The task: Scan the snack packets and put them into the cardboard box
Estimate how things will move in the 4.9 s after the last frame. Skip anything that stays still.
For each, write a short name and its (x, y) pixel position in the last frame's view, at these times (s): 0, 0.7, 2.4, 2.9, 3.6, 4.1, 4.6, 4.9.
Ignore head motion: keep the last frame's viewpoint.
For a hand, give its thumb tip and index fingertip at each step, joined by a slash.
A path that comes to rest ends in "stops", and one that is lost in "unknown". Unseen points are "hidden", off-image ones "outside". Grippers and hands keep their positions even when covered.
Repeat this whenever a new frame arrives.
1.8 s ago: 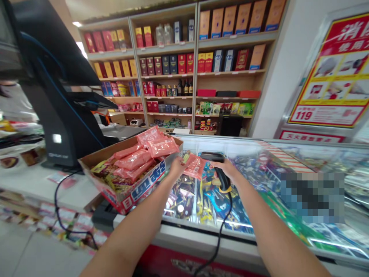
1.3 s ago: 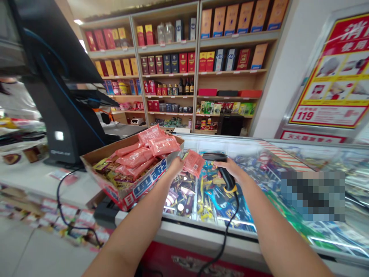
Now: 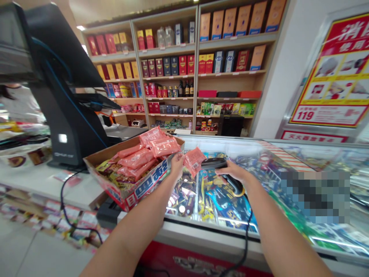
black handheld barcode scanner: (220, 168) (203, 150) (225, 166) (225, 166) (226, 166) (233, 155) (230, 164) (232, 163)
pink snack packet: (194, 161) (143, 139) (180, 141) (193, 140) (213, 139) (203, 158) (206, 158) (208, 158)
left hand: (188, 154)/(183, 157) (149, 127)/(147, 129) (173, 147)/(175, 144) unknown
right hand: (215, 173)/(216, 171) (196, 149)/(196, 152) (219, 163)/(218, 167) (220, 163)/(218, 166) (221, 163)/(218, 165) (226, 159)/(226, 160) (225, 167)/(226, 168) (225, 167)/(228, 169)

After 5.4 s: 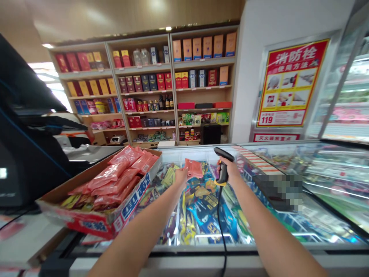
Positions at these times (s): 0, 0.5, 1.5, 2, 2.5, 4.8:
black handheld barcode scanner: (223, 162) (226, 159) (206, 171) (207, 169) (205, 174) (215, 162)
pink snack packet: (129, 155) (129, 155) (129, 154) (145, 141) (181, 183) (186, 168)
right hand: (218, 156)/(220, 161) (221, 155)/(224, 158) (199, 169)/(200, 171) (200, 168)/(200, 171) (200, 180)/(197, 174) (210, 161)/(211, 163)

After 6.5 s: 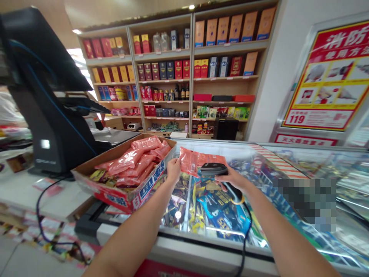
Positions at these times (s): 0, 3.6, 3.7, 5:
black handheld barcode scanner: (219, 174) (219, 169) (219, 169) (227, 162)
pink snack packet: hidden (190, 162) (191, 162) (200, 157)
left hand: (182, 156)/(182, 163) (174, 159)/(174, 162) (175, 158)/(174, 162) (186, 154)/(182, 148)
right hand: (214, 178)/(212, 173) (211, 171)/(209, 168) (211, 171)/(209, 168) (220, 161)/(221, 165)

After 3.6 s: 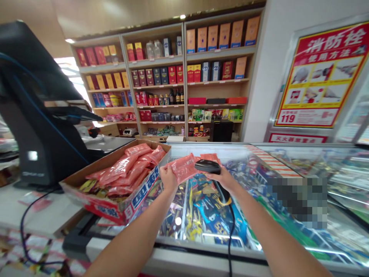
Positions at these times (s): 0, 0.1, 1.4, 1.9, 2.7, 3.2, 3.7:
black handheld barcode scanner: (213, 172) (213, 172) (221, 165) (218, 167) (220, 166) (218, 170) (216, 172)
pink snack packet: (184, 167) (185, 167) (194, 162) (194, 162) (194, 162) hidden hidden
pink snack packet: (157, 155) (157, 155) (157, 155) (161, 150) (168, 141) (190, 170) (189, 169)
left hand: (169, 164)/(169, 167) (170, 164)/(169, 167) (181, 159)/(177, 152) unknown
right hand: (205, 175)/(204, 171) (205, 175)/(204, 171) (214, 164)/(215, 168) (210, 166)/(209, 168) (212, 165)/(213, 168) (211, 173)/(211, 171) (209, 176)/(209, 173)

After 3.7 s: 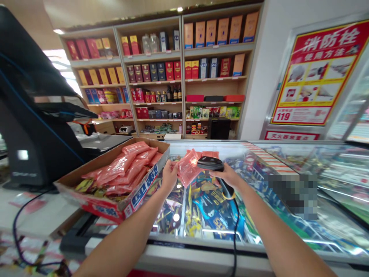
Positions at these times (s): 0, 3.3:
left hand: (179, 164)/(175, 168) (174, 156)/(172, 156)

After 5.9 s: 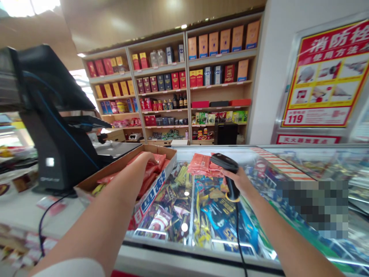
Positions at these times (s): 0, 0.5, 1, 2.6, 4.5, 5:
black handheld barcode scanner: (228, 170) (227, 170) (227, 170) (262, 157) (240, 162) (239, 162)
pink snack packet: hidden (162, 157) hidden (205, 156) (214, 157) (214, 157)
right hand: (220, 170)/(221, 175) (219, 170)/(219, 171) (220, 171)/(220, 172) (255, 153)/(257, 157) (233, 161)/(234, 165) (232, 161)/(234, 167)

